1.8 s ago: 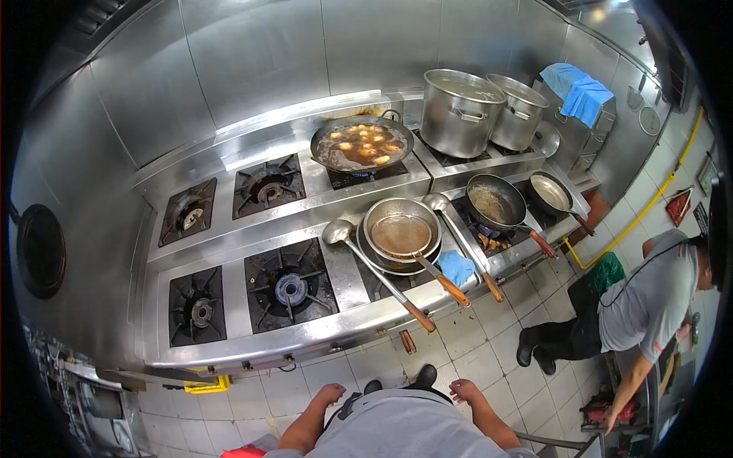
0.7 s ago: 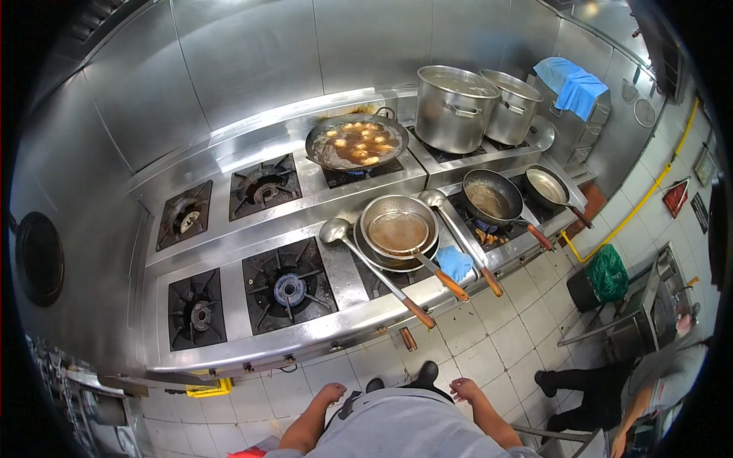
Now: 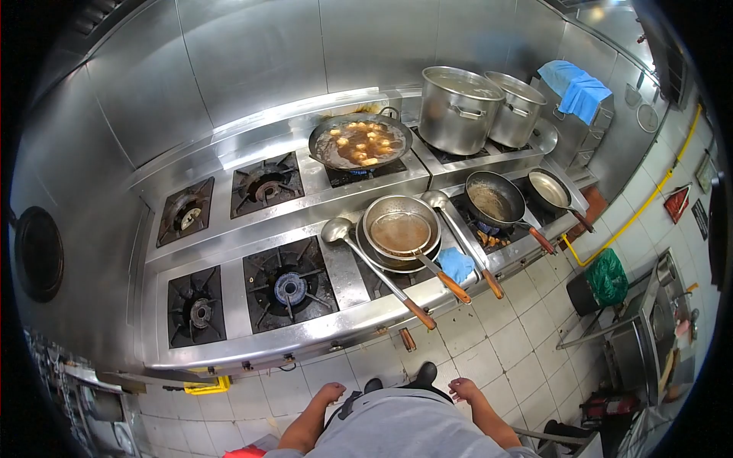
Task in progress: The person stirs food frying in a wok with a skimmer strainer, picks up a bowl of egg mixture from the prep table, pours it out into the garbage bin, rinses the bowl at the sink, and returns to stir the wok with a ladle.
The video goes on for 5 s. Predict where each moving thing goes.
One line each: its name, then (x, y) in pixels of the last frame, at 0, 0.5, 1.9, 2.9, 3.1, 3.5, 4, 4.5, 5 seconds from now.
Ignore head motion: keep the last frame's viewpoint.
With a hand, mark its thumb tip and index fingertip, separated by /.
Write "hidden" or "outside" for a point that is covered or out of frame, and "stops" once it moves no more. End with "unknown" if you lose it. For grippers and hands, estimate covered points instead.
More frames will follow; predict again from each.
left hand: (346, 386)/(344, 388) (346, 385)/(345, 387) (346, 385)/(346, 386) (342, 394)/(340, 393) (344, 389)/(342, 390) (348, 391)/(346, 392) (407, 381)/(403, 381) (462, 406)/(458, 404) (497, 411)/(492, 411)
right hand: (449, 383)/(450, 382) (449, 382)/(450, 382) (449, 382)/(450, 381) (448, 388)/(449, 387) (448, 386)/(449, 385) (449, 387)/(452, 384) (475, 416)/(472, 421) outside outside

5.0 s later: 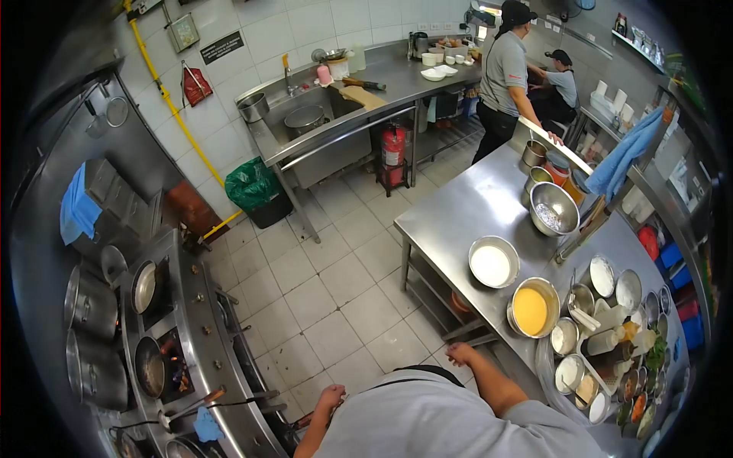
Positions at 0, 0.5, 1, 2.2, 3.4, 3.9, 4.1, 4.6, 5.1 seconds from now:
steel mixing bowl for egg mixture: (533, 308) (533, 308) (533, 309) (535, 310) (527, 318) (540, 302) (531, 287) (434, 284) (355, 274)
left hand: (343, 385)/(345, 387) (341, 383)/(341, 385) (328, 383)/(328, 386) (331, 384)/(331, 387) (330, 384)/(330, 388) (328, 386)/(328, 389) (330, 384)/(330, 388) (338, 379)/(339, 383) (318, 340)/(324, 343)
right hand: (444, 350)/(446, 352) (489, 339)/(485, 344) (543, 327)/(529, 329) (522, 336)/(540, 335) (514, 341)/(528, 344) (528, 335)/(543, 335) (522, 324)/(537, 322) (447, 317)/(460, 307) (373, 300)/(382, 290)

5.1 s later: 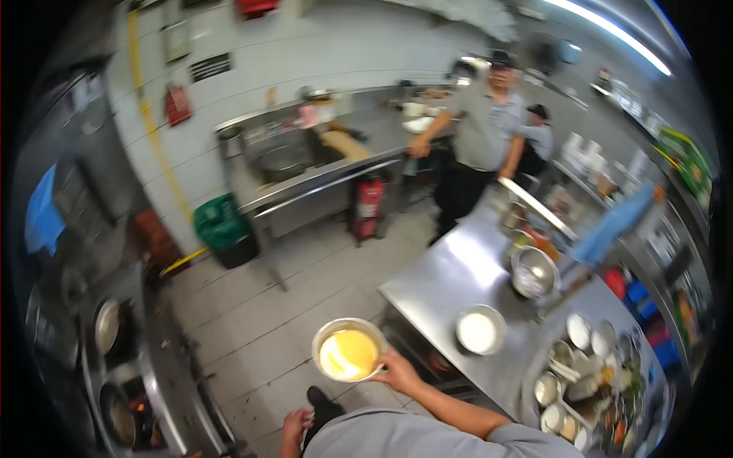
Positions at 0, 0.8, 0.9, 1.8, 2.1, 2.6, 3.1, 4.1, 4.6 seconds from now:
steel mixing bowl for egg mixture: (349, 350) (260, 266) (255, 253) (191, 171) (189, 156) (188, 129) (192, 124) (204, 171) (274, 133)
left hand: (303, 407)/(309, 409) (252, 281)/(261, 287) (252, 270)/(260, 274) (191, 181)/(189, 179) (186, 165)/(175, 164) (183, 142)/(174, 132) (185, 136)/(179, 124) (204, 180)/(205, 181) (268, 140)/(264, 130)
right hand: (370, 376)/(378, 366) (271, 287)/(280, 276) (266, 272)/(274, 262) (295, 177)/(298, 175) (324, 180)/(331, 178) (332, 186)/(338, 185) (340, 194)/(347, 194) (348, 216)/(354, 218) (357, 215)/(360, 216)

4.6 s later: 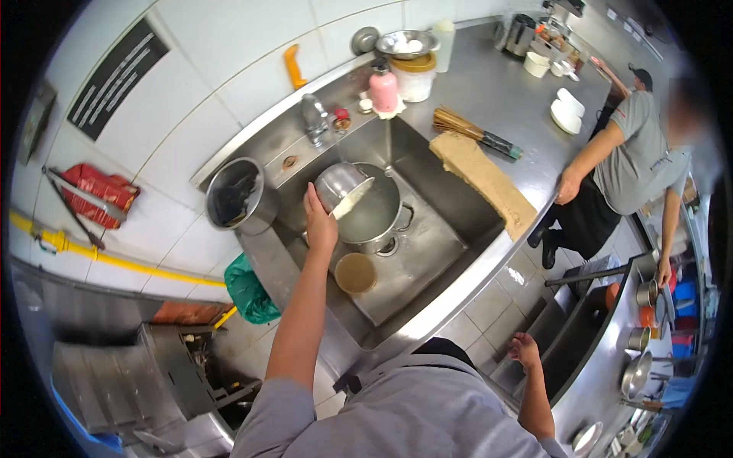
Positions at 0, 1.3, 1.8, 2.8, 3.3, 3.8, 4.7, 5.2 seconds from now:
steel mixing bowl for egg mixture: (344, 190) (415, 203) (445, 237) (437, 247) (437, 247) hidden hidden hidden
left hand: (331, 207)/(312, 183) (395, 209)/(399, 210) (430, 244)/(431, 243) (346, 151)/(352, 155) (394, 264)/(394, 273) (406, 437)/(408, 433) outside outside
right hand: (515, 338)/(516, 333) (522, 356)/(522, 352) (516, 378)/(516, 376) (514, 269)/(508, 261) (443, 285)/(433, 280) (405, 436)/(394, 430) outside outside

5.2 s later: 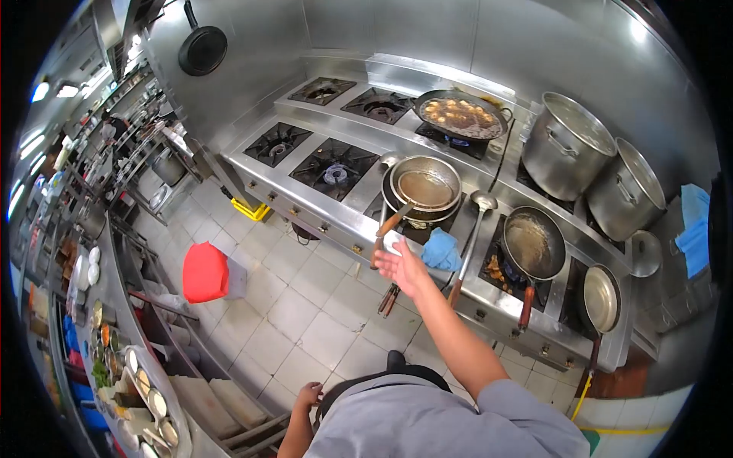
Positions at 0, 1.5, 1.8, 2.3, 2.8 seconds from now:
mesh skimmer strainer with wooden handle: (423, 191) (490, 112) (478, 110) (458, 112) (453, 106)
left hand: (324, 387)/(322, 383) (277, 320)/(277, 316) (282, 316)/(281, 315) (289, 303)/(291, 306) (292, 305)/(294, 307)
right hand: (402, 239)/(388, 243) (490, 129)/(491, 129) (477, 129)/(479, 129) (467, 131)/(467, 131) (476, 135)/(480, 127)

